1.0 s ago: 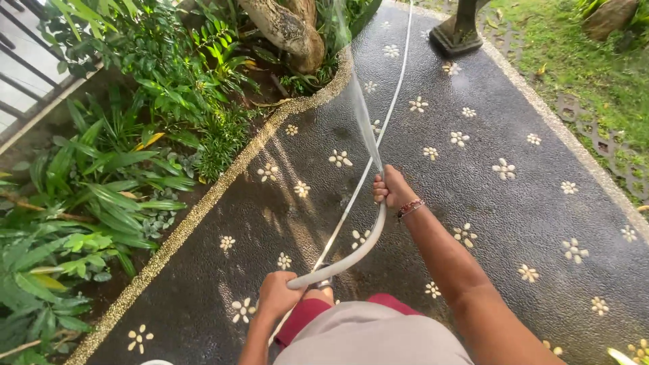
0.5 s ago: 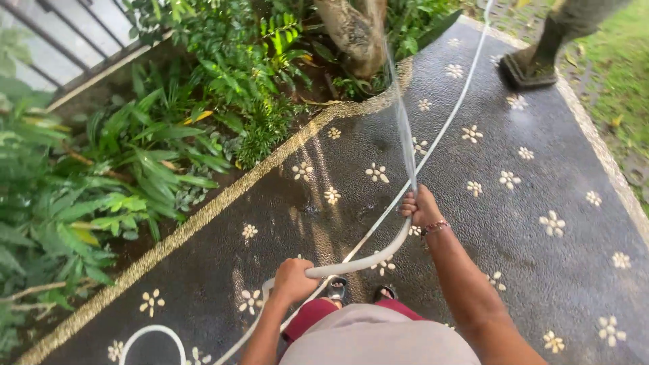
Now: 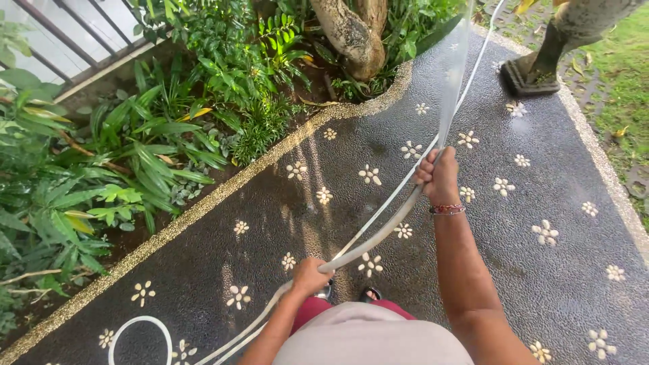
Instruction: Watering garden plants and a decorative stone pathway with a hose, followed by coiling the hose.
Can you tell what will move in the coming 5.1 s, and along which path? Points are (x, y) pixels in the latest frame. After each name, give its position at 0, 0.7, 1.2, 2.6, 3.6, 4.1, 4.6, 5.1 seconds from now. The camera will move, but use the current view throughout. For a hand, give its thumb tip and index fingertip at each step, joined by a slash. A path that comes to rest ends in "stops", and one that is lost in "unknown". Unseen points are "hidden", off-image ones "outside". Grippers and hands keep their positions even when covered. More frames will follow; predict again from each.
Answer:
white garden hose: (383, 233) (394, 237) (387, 226) (458, 215) (468, 66) outside outside outside
left hand: (330, 275)/(325, 276) (335, 281)/(333, 285) (330, 271)/(330, 273) (401, 247)/(394, 249) (436, 110)/(429, 117) (478, 31)/(472, 37) (442, 6)/(433, 14) outside
right hand: (443, 148)/(435, 158) (451, 158)/(443, 166) (451, 142)/(439, 150) (545, 147)/(548, 152) outside/(495, 2) outside outside outside

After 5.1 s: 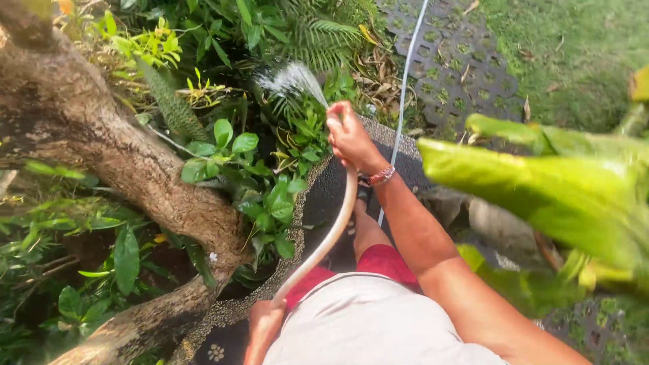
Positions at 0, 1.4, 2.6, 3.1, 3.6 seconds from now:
white garden hose: (333, 235) (390, 54) (448, 4) outside outside
left hand: (284, 304)/(280, 312) (345, 131)/(344, 142) (430, 85)/(433, 95) outside outside
right hand: (329, 123)/(330, 114) outside outside outside outside

